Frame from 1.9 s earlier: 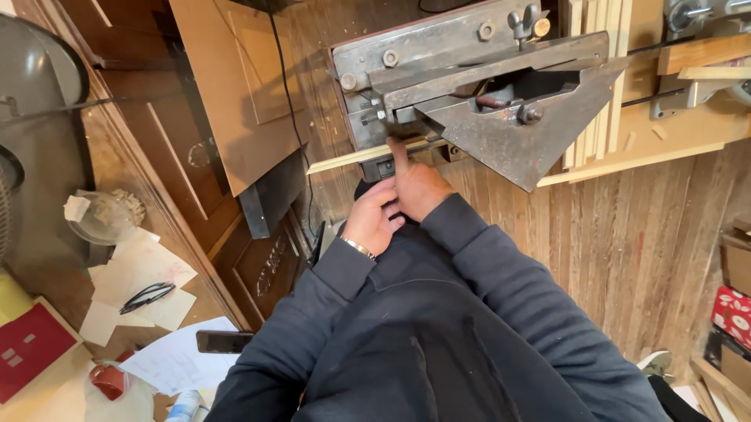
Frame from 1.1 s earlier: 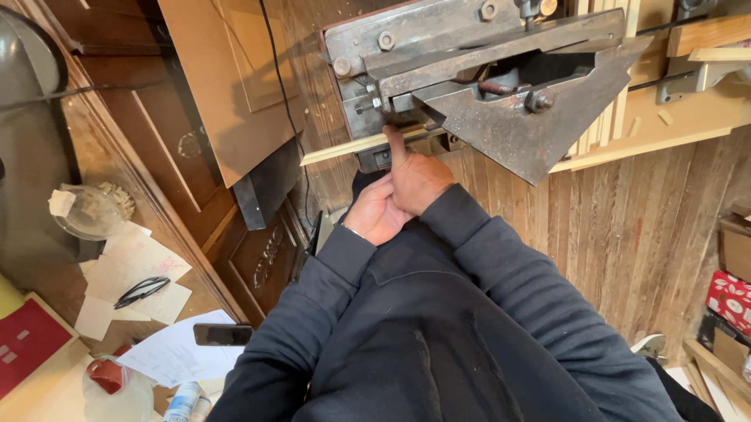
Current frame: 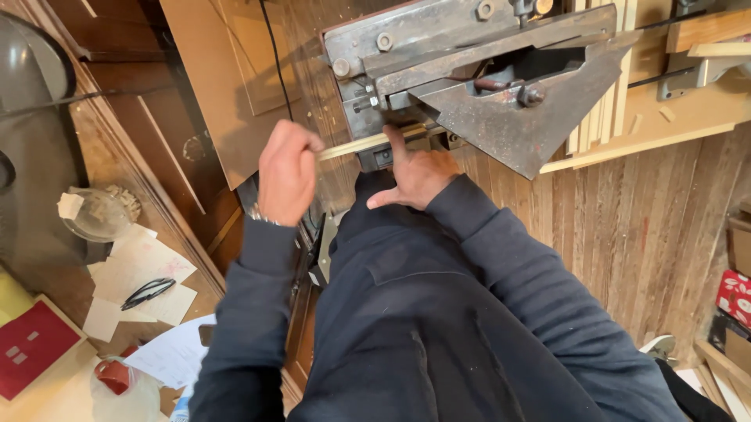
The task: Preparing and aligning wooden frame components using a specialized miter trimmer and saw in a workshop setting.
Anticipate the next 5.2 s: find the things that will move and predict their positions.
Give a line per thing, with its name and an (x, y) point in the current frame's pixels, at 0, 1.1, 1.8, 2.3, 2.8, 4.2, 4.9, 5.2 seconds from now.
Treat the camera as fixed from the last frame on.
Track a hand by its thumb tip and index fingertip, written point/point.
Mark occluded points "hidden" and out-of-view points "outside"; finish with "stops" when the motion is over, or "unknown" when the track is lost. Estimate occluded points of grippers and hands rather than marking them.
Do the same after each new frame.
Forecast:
short mitered wooden strip: (364, 141) (371, 137) (374, 137) stops
short mitered wooden strip: (364, 145) (372, 142) (375, 142) stops
left hand: (305, 146)/(313, 141) (348, 147)/(364, 134) (353, 147)/(367, 133) (351, 149)/(366, 136) (342, 153)/(357, 140) (349, 151)/(362, 138) (350, 149)/(365, 135) (347, 145)/(361, 133)
right hand: (371, 208)/(396, 121) (367, 177)/(399, 121) (374, 175)/(399, 126) (376, 177)/(400, 124) (378, 178)/(402, 124) (388, 177)/(407, 126) stops

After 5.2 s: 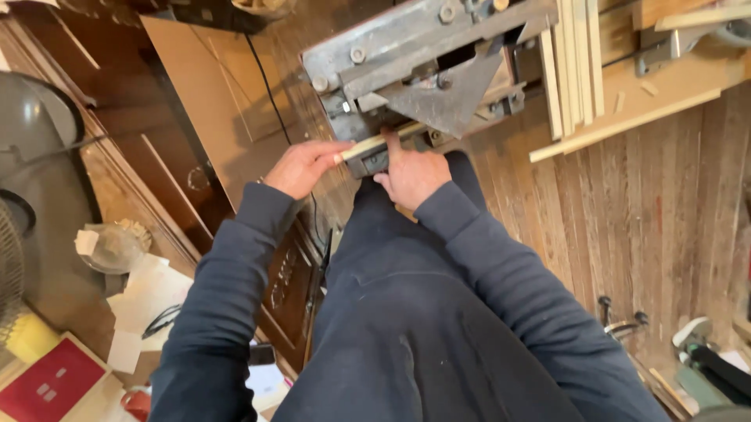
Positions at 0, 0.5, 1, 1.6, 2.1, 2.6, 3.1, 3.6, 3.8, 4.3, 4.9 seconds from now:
short mitered wooden strip: (366, 143) (310, 180) (351, 214) (406, 273) (414, 231) (485, 215) (551, 189) (614, 173) (620, 181) (573, 193) (575, 104)
short mitered wooden strip: (367, 148) (311, 182) (356, 219) (412, 275) (421, 233) (496, 216) (569, 191) (642, 188) (648, 199) (667, 206) (645, 178)
long thin wooden strip: (625, 125) (625, 125) (625, 125) (610, 104) (663, 100) (634, 147) (665, 107) (671, 103) stops
left hand: (336, 153)/(349, 141) (291, 215)/(310, 197) (350, 261)/(368, 245) (406, 310)/(417, 293) (408, 264)/(423, 251) (483, 245)/(488, 233) (560, 229)/(570, 216) (611, 224)/(608, 195) (618, 235)/(615, 209) (554, 243)/(555, 241) (588, 153)/(580, 158)
right hand: (379, 176)/(393, 124) (369, 234)/(367, 206) (434, 202)/(426, 181) (607, 133)/(643, 108) (641, 147)/(659, 139) (589, 158)/(586, 168) (633, 111)/(624, 121) (636, 197)/(603, 173) (626, 200)/(599, 183) (652, 208)/(632, 204) (631, 199)/(617, 199)

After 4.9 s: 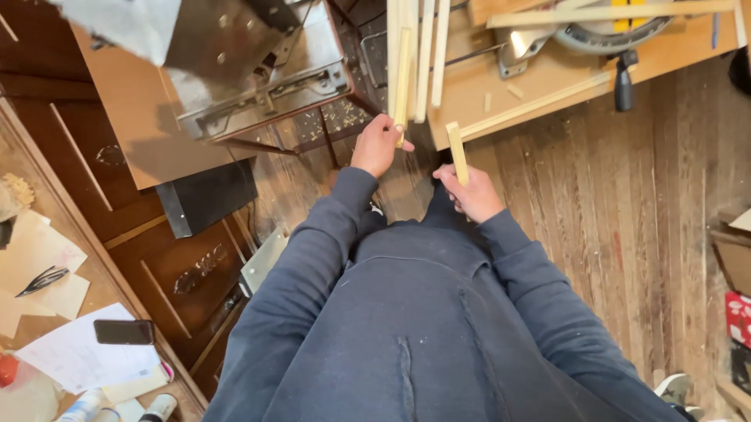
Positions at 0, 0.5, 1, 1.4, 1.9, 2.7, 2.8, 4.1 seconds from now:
short mitered wooden strip: (404, 84) (428, 46) (443, 44) stops
short mitered wooden strip: (458, 154) (532, 111) (533, 104) (626, 64) (538, 30) (565, 76) (575, 69) (593, 94)
left hand: (400, 125)/(400, 132) (441, 71)/(440, 79) (450, 98)/(452, 109) (578, 128)/(572, 120) (590, 68)/(577, 59) (607, 91)/(592, 91) (617, 88)/(602, 87) (640, 107)/(623, 107)
right hand: (444, 174)/(437, 176) (525, 132)/(519, 141) (529, 127)/(524, 137) (608, 67)/(571, 85) outside outside outside outside

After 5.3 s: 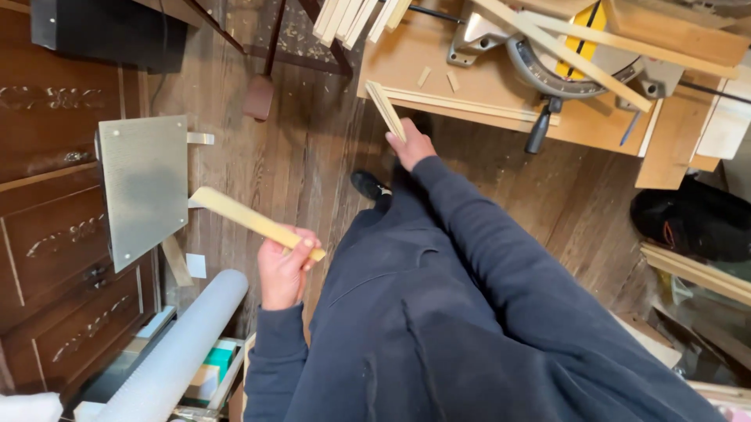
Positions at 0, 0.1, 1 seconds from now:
short mitered wooden strip: (257, 222) (240, 227) (227, 90)
bunch of short wooden strips: (385, 110) (377, 107) (409, 61)
left hand: (311, 239)/(302, 238) (294, 240)/(286, 240) (275, 133)/(266, 129)
right hand: (391, 135)/(397, 132) (382, 133)/(391, 127) (407, 91)/(410, 95)

